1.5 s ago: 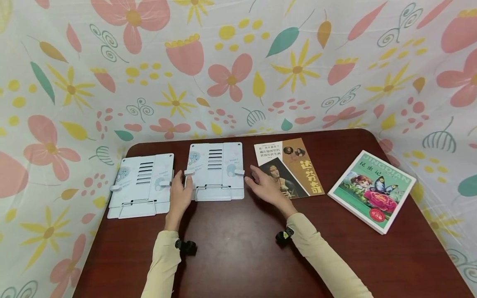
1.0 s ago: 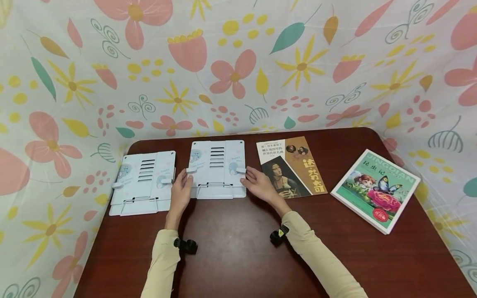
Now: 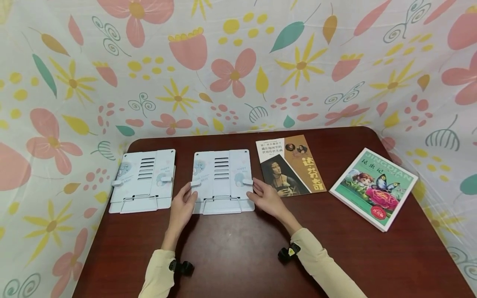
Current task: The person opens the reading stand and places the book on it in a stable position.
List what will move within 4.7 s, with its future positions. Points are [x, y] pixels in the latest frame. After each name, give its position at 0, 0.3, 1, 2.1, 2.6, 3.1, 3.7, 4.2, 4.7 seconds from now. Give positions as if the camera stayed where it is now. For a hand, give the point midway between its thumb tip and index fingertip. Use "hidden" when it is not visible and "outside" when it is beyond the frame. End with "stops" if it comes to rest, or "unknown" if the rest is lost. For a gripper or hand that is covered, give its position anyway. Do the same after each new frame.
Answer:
left hand: [200, 187] [201, 191] [201, 174] [204, 174] [204, 174] [204, 173] [204, 173] [203, 173] [199, 165]
right hand: [258, 185] [261, 189] [251, 210] [252, 214] [252, 214] [251, 215] [257, 197] [262, 179] [261, 173]

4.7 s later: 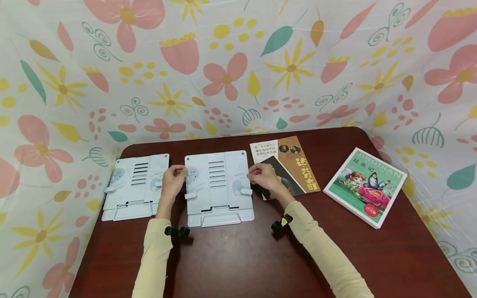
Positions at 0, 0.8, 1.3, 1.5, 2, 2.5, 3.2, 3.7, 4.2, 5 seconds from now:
white folding reading stand: [218, 186] [216, 191] [216, 198] [216, 201] [217, 205] [216, 204] [210, 204] [209, 202] [209, 197] [213, 196]
left hand: [193, 169] [183, 170] [181, 183] [179, 189] [176, 204] [175, 195] [174, 172] [185, 167] [198, 171] [205, 177]
right hand: [256, 174] [258, 164] [261, 177] [262, 184] [264, 196] [260, 201] [240, 217] [226, 221] [216, 222] [210, 220]

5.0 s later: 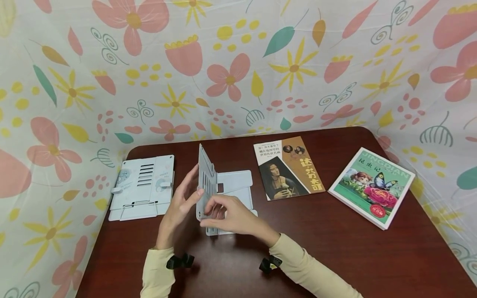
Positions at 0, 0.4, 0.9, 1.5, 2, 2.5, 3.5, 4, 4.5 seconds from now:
white folding reading stand: [216, 195] [219, 197] [218, 198] [225, 202] [232, 200] [233, 200] [229, 197] [226, 195] [223, 194]
left hand: [209, 177] [209, 178] [209, 179] [227, 178] [246, 178] [246, 178] [236, 158] [229, 159] [218, 160]
right hand: [213, 220] [252, 213] [256, 211] [255, 208] [256, 208] [256, 210] [235, 223] [239, 221] [244, 217]

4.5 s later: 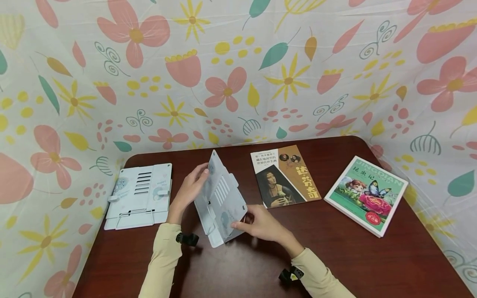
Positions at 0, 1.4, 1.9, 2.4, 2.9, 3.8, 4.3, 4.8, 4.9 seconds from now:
white folding reading stand: [220, 200] [217, 194] [217, 189] stops
brown and white Da Vinci book: [285, 176] [285, 176] [285, 176] [285, 176] [285, 176] [284, 176] [285, 185] [293, 184] [294, 180]
left hand: [216, 166] [196, 178] [195, 182] [196, 182] [269, 199] [277, 201] [268, 197] stops
right hand: [241, 223] [257, 197] [258, 182] [258, 175] [296, 175] [316, 184] [321, 192] [329, 197] [329, 196]

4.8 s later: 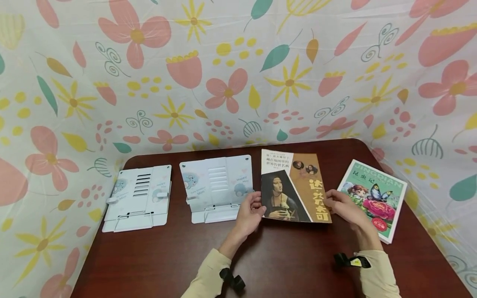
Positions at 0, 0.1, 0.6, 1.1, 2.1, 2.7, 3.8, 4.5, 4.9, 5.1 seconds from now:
white folding reading stand: [218, 187] [218, 187] [218, 187] [218, 187] [218, 187] [218, 187] [220, 205] [223, 204] [234, 200] [242, 196]
brown and white Da Vinci book: [294, 187] [295, 182] [274, 160] [237, 146] [216, 163] [216, 174] [218, 182] [220, 181] [232, 176] [240, 172]
left hand: [272, 200] [272, 198] [246, 182] [214, 171] [196, 184] [195, 191] [195, 210] [200, 207] [211, 201] [219, 197]
right hand: [330, 200] [331, 199] [309, 180] [277, 163] [257, 175] [256, 185] [260, 203] [264, 202] [275, 198] [283, 195]

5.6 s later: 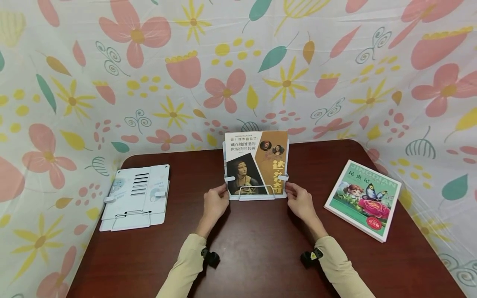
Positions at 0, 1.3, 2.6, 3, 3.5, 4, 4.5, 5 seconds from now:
white folding reading stand: [257, 186] [270, 175] stops
white folding reading stand: [137, 197] [137, 197] [137, 197] [137, 197] [139, 197] [153, 199] [176, 198] [196, 195]
brown and white Da Vinci book: [256, 163] [269, 152] stops
left hand: [235, 187] [239, 193] [110, 214] [111, 214] [116, 213] [130, 215] [155, 214] [177, 210]
right hand: [295, 188] [291, 187] [175, 215] [169, 212] [171, 214] [185, 216] [208, 212] [227, 212]

